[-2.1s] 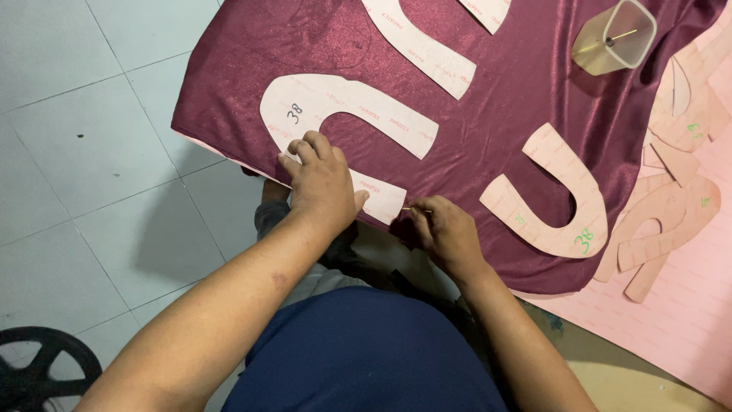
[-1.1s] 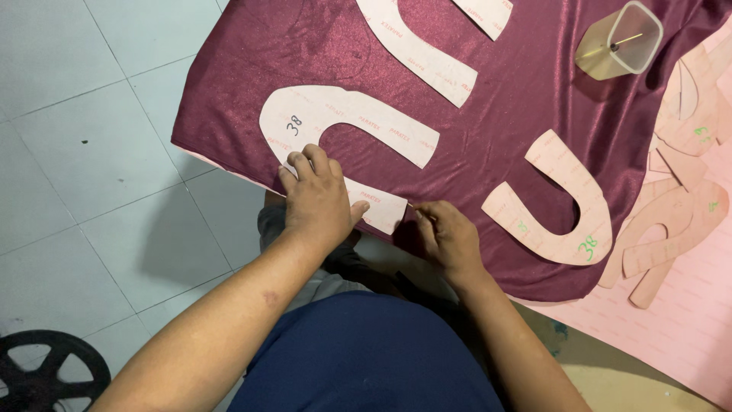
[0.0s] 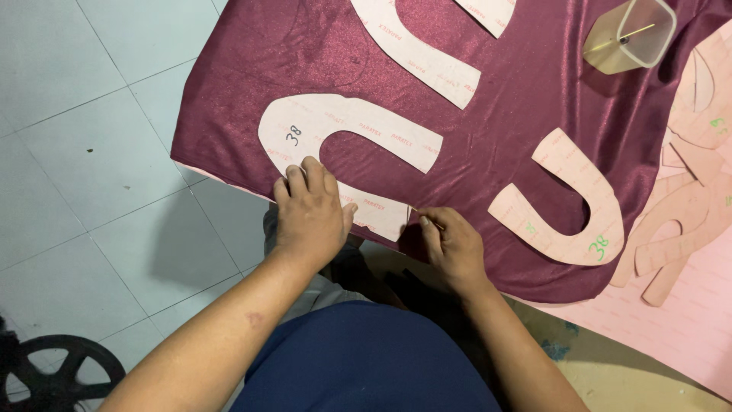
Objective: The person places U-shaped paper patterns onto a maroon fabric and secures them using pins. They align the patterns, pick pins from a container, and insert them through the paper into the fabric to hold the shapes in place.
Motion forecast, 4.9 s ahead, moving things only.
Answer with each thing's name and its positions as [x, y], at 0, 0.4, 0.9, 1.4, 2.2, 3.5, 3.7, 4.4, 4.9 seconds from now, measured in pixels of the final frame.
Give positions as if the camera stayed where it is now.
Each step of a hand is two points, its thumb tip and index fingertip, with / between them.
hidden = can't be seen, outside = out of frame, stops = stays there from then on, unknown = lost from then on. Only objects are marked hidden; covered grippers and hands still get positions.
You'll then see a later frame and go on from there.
thin gold marking pen: [421, 214] [399, 207] [415, 209] [412, 232] [377, 234] [386, 232] [411, 236] [395, 229] [338, 209]
left hand: [354, 209]/[319, 172] [342, 209]/[319, 165] [315, 194]/[319, 162] [295, 203]/[321, 180] [297, 192]/[315, 192] [303, 201]/[318, 194] stops
right hand: [421, 218]/[419, 210] [398, 213]/[395, 206] [413, 207]/[414, 204] [408, 231]/[407, 224] [377, 229]/[377, 223] [392, 228]/[391, 222] [404, 229]/[402, 224] [394, 224]/[393, 221] [341, 207]/[342, 201]

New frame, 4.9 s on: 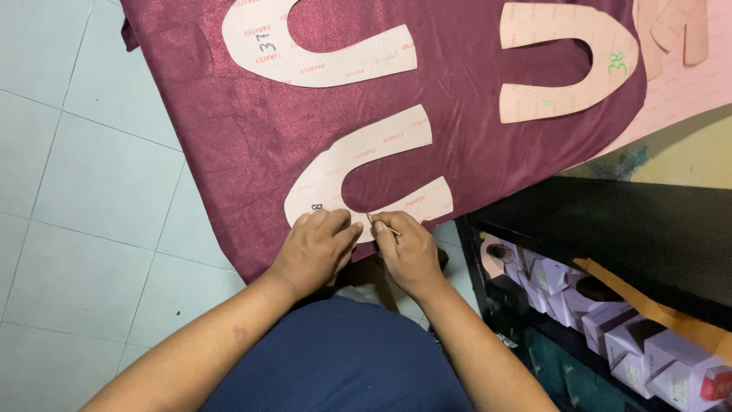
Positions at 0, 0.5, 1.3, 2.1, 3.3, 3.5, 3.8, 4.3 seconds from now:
thin gold marking pen: [384, 225] [396, 219] [391, 215] [361, 200] [373, 165] [359, 182] [412, 150] [440, 169]
left hand: [354, 246]/[361, 226] [349, 247]/[360, 225] [346, 238]/[353, 225] [346, 236]/[344, 229] [346, 233]/[334, 185] [346, 234]/[334, 185] [345, 234]/[333, 184] [339, 230]/[325, 185]
right hand: [385, 223]/[381, 216] [388, 216]/[384, 213] [386, 214]/[385, 212] [356, 199]/[352, 193] [366, 169]/[364, 165] [354, 185]/[352, 181] [402, 147]/[399, 146] [444, 163]/[440, 172]

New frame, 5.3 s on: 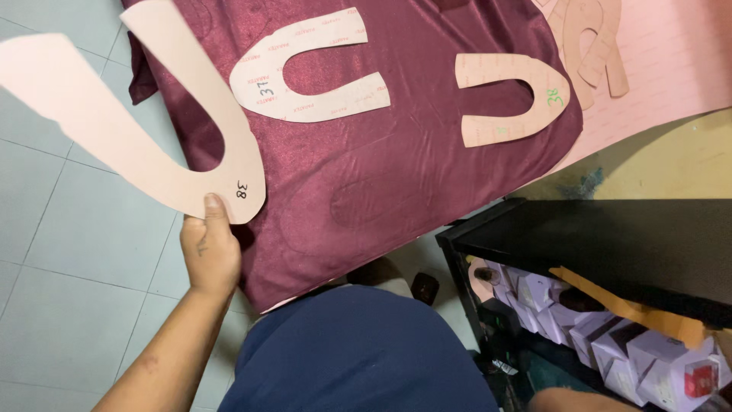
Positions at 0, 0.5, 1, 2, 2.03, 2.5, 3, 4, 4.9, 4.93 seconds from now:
white U-shaped paper pattern with black 38: [189, 183] [254, 200] [404, 178] [421, 155] [418, 153] [407, 148] stops
thin gold marking pen: hidden hidden hidden [452, 145] [450, 142] [442, 124] [440, 124] [443, 128] stops
left hand: [212, 196]/[229, 186] [276, 216]/[279, 205] [378, 213]/[371, 201] [277, 145]/[255, 121] [283, 159]/[266, 139] [339, 233]/[319, 202] [337, 234]/[321, 202] [328, 231]/[325, 208] [340, 235]/[324, 209] [341, 235]/[324, 209]
right hand: outside [653, 288]/[645, 271] [441, 197]/[436, 196] [452, 159]/[449, 140] [449, 156]/[446, 137] [434, 132]/[438, 127] [430, 132]/[434, 122] [429, 139]/[435, 123] stops

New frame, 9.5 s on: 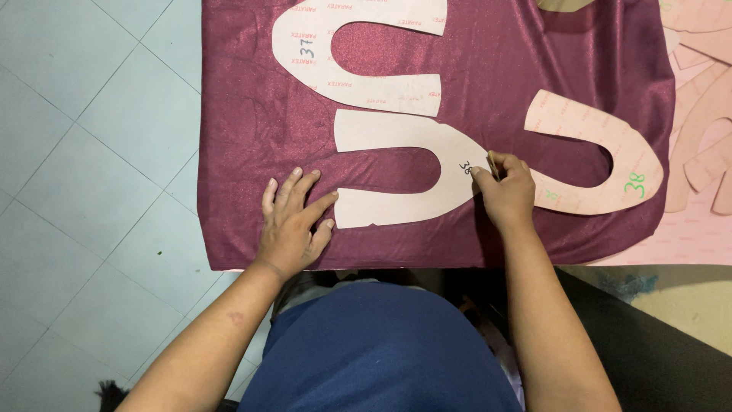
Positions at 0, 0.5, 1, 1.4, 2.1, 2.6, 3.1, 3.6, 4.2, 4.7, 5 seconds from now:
white U-shaped paper pattern with black 38: [448, 169] [455, 171] [458, 171] [462, 170] [432, 142] stops
thin gold marking pen: [493, 165] [493, 168] [490, 167] [490, 167] [521, 167] [356, 136] [346, 142] [342, 131] [342, 114] [344, 125] [344, 115]
left hand: [333, 224]/[335, 195] [337, 226]/[334, 196] [333, 214]/[359, 171] [364, 196]/[389, 155] [364, 205]/[399, 150] [385, 207]/[396, 156] [385, 203]/[395, 166] [385, 205]/[396, 165] [386, 203]/[397, 155] [385, 200]/[402, 150] [384, 201]/[401, 149]
right hand: [475, 169]/[491, 157] [475, 171]/[490, 158] [473, 171]/[488, 157] [473, 171]/[489, 158] [506, 164]/[515, 159] [364, 132]/[361, 131] [348, 136]/[345, 134] [346, 133]/[343, 127] [346, 116]/[344, 110] [348, 115]/[351, 112] [349, 108]/[351, 104]

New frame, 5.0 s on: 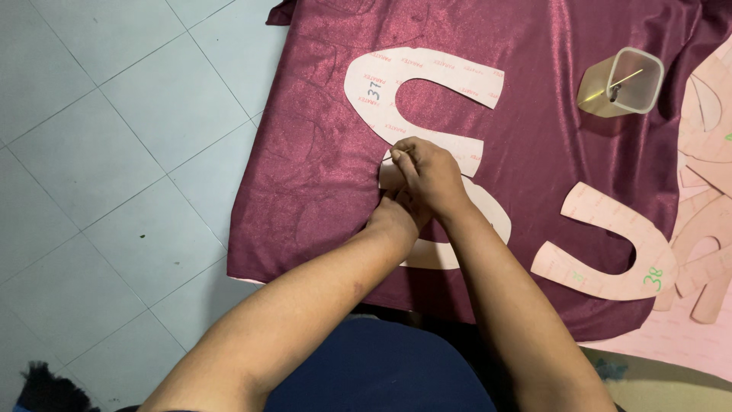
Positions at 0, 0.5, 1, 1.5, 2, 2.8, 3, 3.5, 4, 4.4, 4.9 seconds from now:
thin gold marking pen: [389, 158] [396, 149] [398, 151] [428, 161] [475, 178] [489, 190] [454, 172] [479, 184] [512, 217] [504, 210] [519, 241]
left hand: [401, 242]/[426, 197] [397, 244]/[428, 199] [391, 242]/[404, 215] [392, 243]/[427, 205] [391, 242]/[437, 205] [392, 251]/[444, 221] [390, 247]/[439, 221] [391, 257]/[446, 229] [390, 258]/[447, 230] stops
right hand: [396, 153]/[397, 149] [405, 150]/[405, 146] [413, 157]/[409, 153] [441, 161]/[437, 160] [478, 171]/[476, 172] [493, 187]/[493, 186] [454, 171]/[455, 168] [481, 181]/[479, 179] [515, 214]/[510, 212] [511, 211]/[505, 208] [523, 239]/[517, 236]

